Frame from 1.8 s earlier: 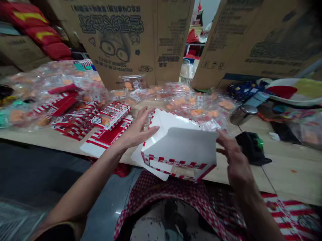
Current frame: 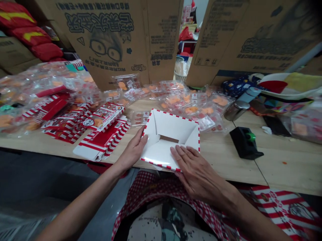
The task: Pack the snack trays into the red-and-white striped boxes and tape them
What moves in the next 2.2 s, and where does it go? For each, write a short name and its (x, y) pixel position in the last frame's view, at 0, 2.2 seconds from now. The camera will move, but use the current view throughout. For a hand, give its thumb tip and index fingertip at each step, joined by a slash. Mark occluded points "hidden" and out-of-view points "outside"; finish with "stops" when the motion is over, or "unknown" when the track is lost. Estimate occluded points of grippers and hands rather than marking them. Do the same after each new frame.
white display carton with red-striped trim: (171, 141) (181, 137)
left hand: (149, 135)/(148, 124) (152, 169)/(154, 171)
right hand: (178, 171)/(171, 150) (232, 133)/(222, 131)

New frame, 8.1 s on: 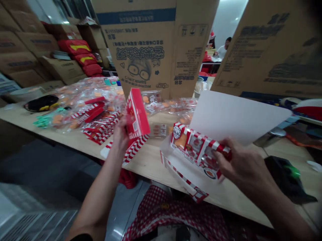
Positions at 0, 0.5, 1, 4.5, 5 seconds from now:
white display carton with red-striped trim: (194, 164) (194, 164) (191, 161) (197, 154) (197, 154)
red-and-white striped snack box: (199, 151) (188, 165) stops
red-and-white striped snack box: (137, 115) (160, 123) (198, 135) (195, 154) (195, 154)
pair of red-and-white striped snack boxes: hidden hidden (103, 122) (151, 131) (180, 120)
right hand: (217, 151)/(219, 150) (194, 162)/(186, 158) (211, 135)/(207, 133) (172, 94)/(165, 102) unknown

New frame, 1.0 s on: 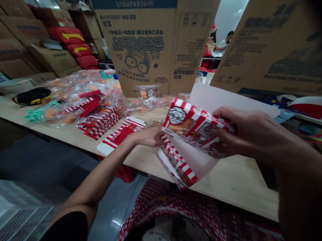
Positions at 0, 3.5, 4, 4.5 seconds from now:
white display carton with red-striped trim: (189, 155) (195, 148) stops
red-and-white striped snack box: (197, 129) (193, 148) stops
pair of red-and-white striped snack boxes: (98, 115) (149, 125) (179, 114) (198, 114)
left hand: (170, 140)/(173, 131) (127, 154)/(131, 157) (182, 144)/(198, 138) (176, 145)/(178, 137)
right hand: (212, 129)/(207, 127) (171, 85)/(164, 95) unknown

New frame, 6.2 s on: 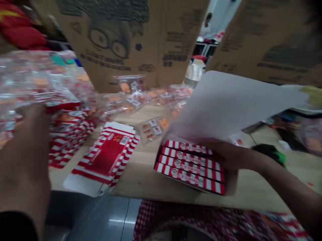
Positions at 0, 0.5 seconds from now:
white display carton with red-striped trim: (196, 161) (214, 181)
red-and-white striped snack box: (32, 115) (154, 90)
right hand: (207, 156)/(195, 149) (214, 149)/(205, 143)

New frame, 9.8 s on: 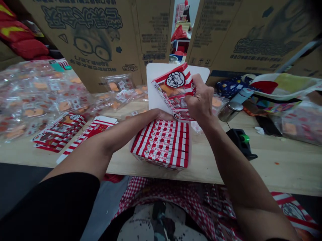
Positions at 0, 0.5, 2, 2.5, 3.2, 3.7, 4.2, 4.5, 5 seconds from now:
white display carton with red-striped trim: (164, 142) (164, 142) (164, 142) (164, 142) (165, 148) (168, 149) stops
red-and-white striped snack box: (176, 92) (178, 96) (160, 108) (160, 107) (172, 118) (171, 121) (169, 120) (174, 122) (166, 120)
right hand: (186, 94)/(184, 87) (190, 97)/(186, 89) (170, 107)/(152, 92) (166, 103)/(149, 89) (156, 111)/(149, 108) (159, 113)/(161, 115) (157, 112)/(158, 115) (159, 118)/(160, 119) (165, 110)/(154, 100)

